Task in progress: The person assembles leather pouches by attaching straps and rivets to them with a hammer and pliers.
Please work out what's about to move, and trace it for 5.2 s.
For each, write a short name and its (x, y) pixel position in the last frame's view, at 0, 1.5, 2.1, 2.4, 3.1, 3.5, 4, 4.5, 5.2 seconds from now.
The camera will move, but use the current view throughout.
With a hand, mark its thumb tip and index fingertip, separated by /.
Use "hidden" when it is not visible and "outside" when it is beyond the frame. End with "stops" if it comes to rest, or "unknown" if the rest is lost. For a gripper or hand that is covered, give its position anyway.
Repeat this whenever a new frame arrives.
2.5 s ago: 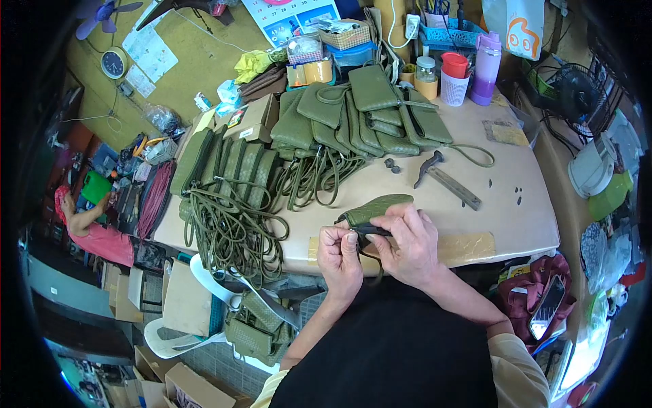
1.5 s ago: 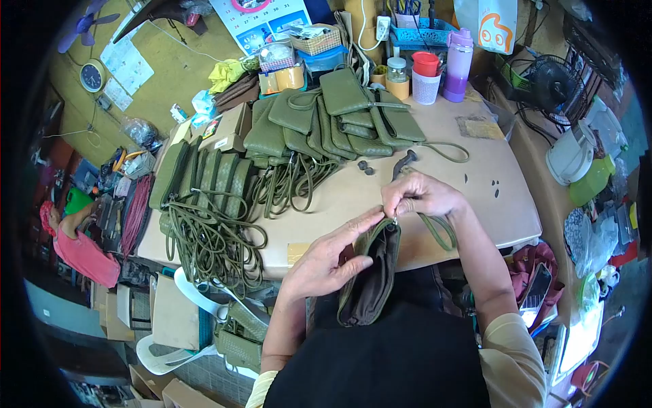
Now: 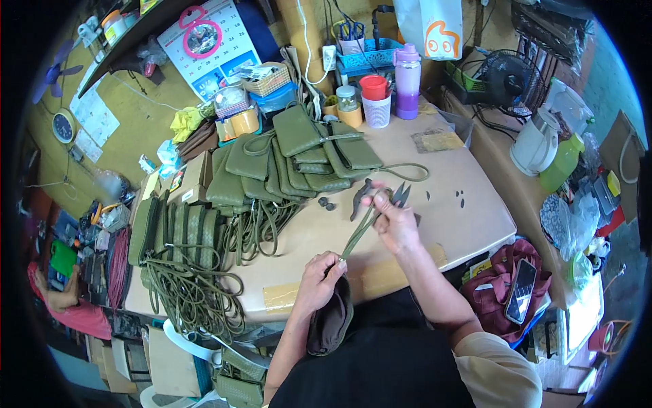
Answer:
green woven leather pouch with wrist strap: (330, 314) (336, 299) stops
black thread snips: (399, 198) (352, 247) (348, 247) (346, 248) (352, 255) (347, 250) stops
left hand: (345, 265)/(341, 270) (313, 274)/(314, 263) (322, 263)/(320, 260) (317, 259)/(317, 262) (320, 264)/(319, 265) (284, 259)/(290, 256) (325, 269)/(323, 258) (282, 256)/(282, 251) (319, 267)/(319, 261)
right hand: (378, 192)/(375, 187) (336, 261)/(334, 260) (334, 260)/(336, 259) (336, 255)/(341, 242) (333, 266)/(338, 257) (333, 259)/(335, 264) (333, 258)/(336, 263) (337, 259)/(339, 262) (335, 260)/(334, 261)

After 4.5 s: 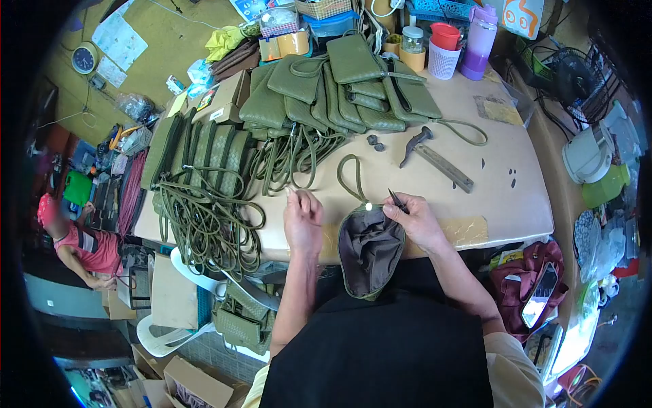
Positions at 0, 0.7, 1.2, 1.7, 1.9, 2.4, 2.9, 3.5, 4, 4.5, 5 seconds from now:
green woven leather pouch with wrist strap: (370, 251) (370, 252) (366, 257) (369, 249) (369, 251) (376, 253) (368, 255) (371, 248) (372, 249) (373, 248) (362, 235)
black thread snips: (398, 202) (395, 200) (380, 210) (390, 203) (390, 200) (393, 200) (383, 215) (403, 206) (399, 190) (376, 175) (379, 152)
left hand: (321, 193)/(322, 188) (361, 213)/(362, 206) (359, 211)/(359, 207) (349, 219)/(344, 203) (352, 222)/(357, 209) (370, 216)/(369, 210) (357, 203)/(360, 212) (335, 202)/(341, 204) (303, 237)/(301, 227) (355, 201)/(356, 192) (357, 198)/(363, 186)
right hand: (382, 208)/(382, 211) (380, 208)/(377, 209) (381, 219)/(384, 207) (375, 216)/(376, 200) (376, 211)/(376, 209) (379, 212)/(379, 207) (382, 223)/(387, 206) (387, 206)/(399, 202) (385, 190)/(385, 191) (361, 192)/(372, 196) (367, 158)/(352, 165)

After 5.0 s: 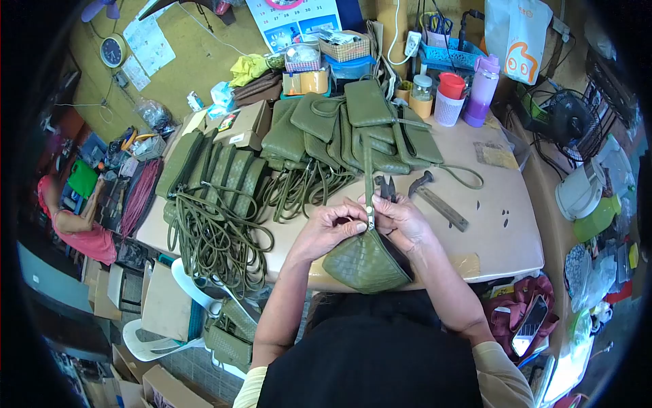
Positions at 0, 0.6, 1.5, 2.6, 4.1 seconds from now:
green woven leather pouch with wrist strap: (367, 262) (369, 271) (379, 271) (374, 232) (367, 245)
black thread snips: (387, 191) (390, 202) (388, 225) (397, 246) (437, 238)
left hand: (365, 229)/(371, 220) (360, 226)/(361, 230) (364, 230)/(364, 229) (340, 235)/(348, 226) (307, 236)/(311, 231)
right hand: (376, 196)/(363, 200) (376, 204)/(367, 207) (381, 233)/(386, 222) (394, 249)/(390, 238) (410, 236)/(422, 243)

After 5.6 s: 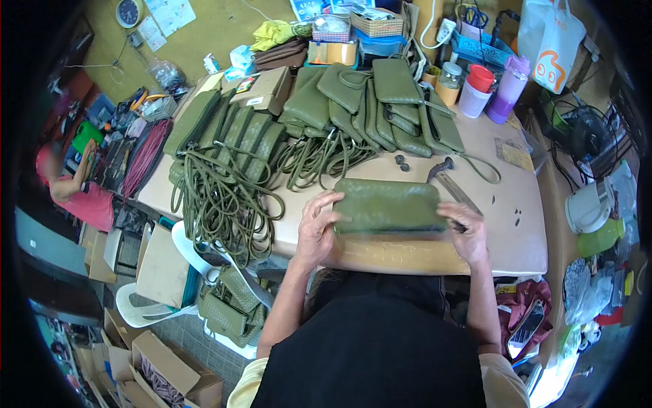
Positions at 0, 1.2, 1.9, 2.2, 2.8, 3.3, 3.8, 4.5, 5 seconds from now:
green woven leather pouch with wrist strap: (389, 207) (392, 236) (392, 242) (390, 240) (381, 234) (393, 233) (389, 234) (389, 232) (396, 244)
black thread snips: (456, 224) (460, 213) (448, 220) (446, 218) (408, 223) (410, 246) (387, 163) stops
left hand: (331, 222)/(346, 215) (347, 222)/(347, 220) (352, 212)/(352, 220) (346, 213)/(352, 214) (394, 241)/(398, 220) (390, 241)/(385, 211) (390, 244)/(378, 213) (351, 216)/(345, 205) (351, 230)/(348, 238)
right hand: (447, 224)/(445, 214) (442, 207)/(443, 207) (438, 212)/(440, 227) (432, 217)/(431, 222) (417, 228)/(416, 215) (418, 237)/(418, 221) (379, 224)/(377, 205) (420, 215)/(431, 203) (433, 216)/(431, 222)

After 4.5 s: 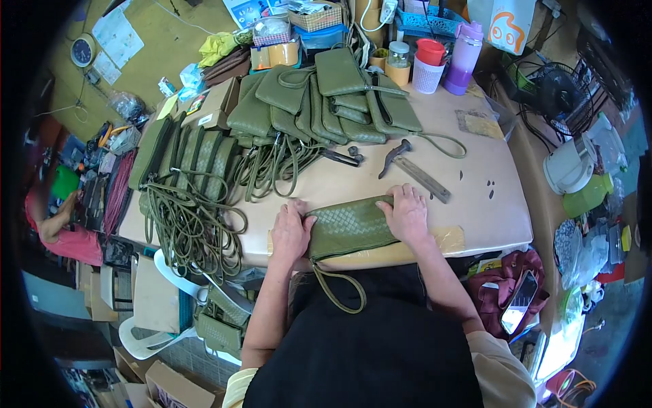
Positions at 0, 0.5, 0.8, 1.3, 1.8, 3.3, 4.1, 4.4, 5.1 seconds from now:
green woven leather pouch with wrist strap: (351, 227) (357, 241) (362, 246) (355, 249) (355, 254) (364, 236) stops
wooden-handled hammer: (416, 173) (416, 173) (416, 173) (416, 173) (416, 173) (413, 172) (386, 176) (390, 176) (386, 188)
left hand: (310, 218)/(302, 207) (308, 233)/(308, 241) (326, 230)/(318, 239) (346, 243)/(331, 241) (346, 242)/(329, 245) (370, 234)/(357, 200) (369, 225)/(354, 201) (368, 225)/(353, 203) (362, 214)/(349, 195)
right hand: (382, 205)/(391, 190) (392, 205)/(390, 211) (400, 207)/(405, 209) (347, 236)/(351, 234) (341, 230)/(347, 229) (416, 183)/(421, 179) (389, 185)/(389, 172) (395, 182)/(395, 170) (388, 189)/(387, 170)

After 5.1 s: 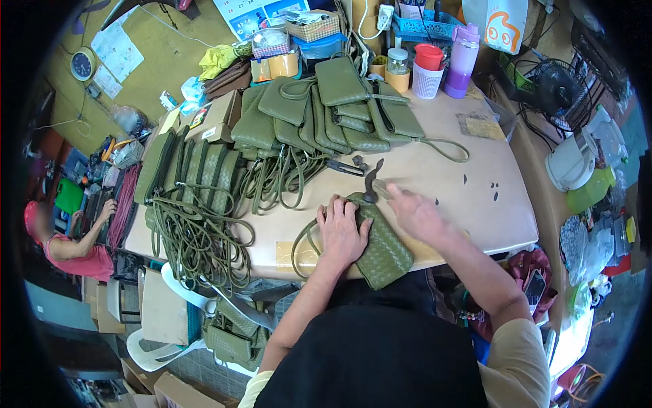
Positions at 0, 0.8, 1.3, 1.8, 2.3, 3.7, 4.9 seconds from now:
green woven leather pouch with wrist strap: (374, 243) (361, 222) stops
wooden-handled hammer: (391, 196) (393, 180) (405, 193) (416, 213) (432, 241) (438, 216) (364, 189)
left hand: (369, 223)/(355, 205) (365, 227)/(363, 206) (365, 230)/(369, 213) (370, 248)/(379, 235) (373, 268)/(384, 247) (388, 242)/(385, 214) (366, 238)/(350, 208)
right hand: (394, 196)/(391, 178) (403, 206)/(391, 173) (416, 209)/(397, 181) (427, 231)/(411, 199) (439, 254)/(432, 224) (445, 231)/(432, 199) (375, 205)/(355, 179)

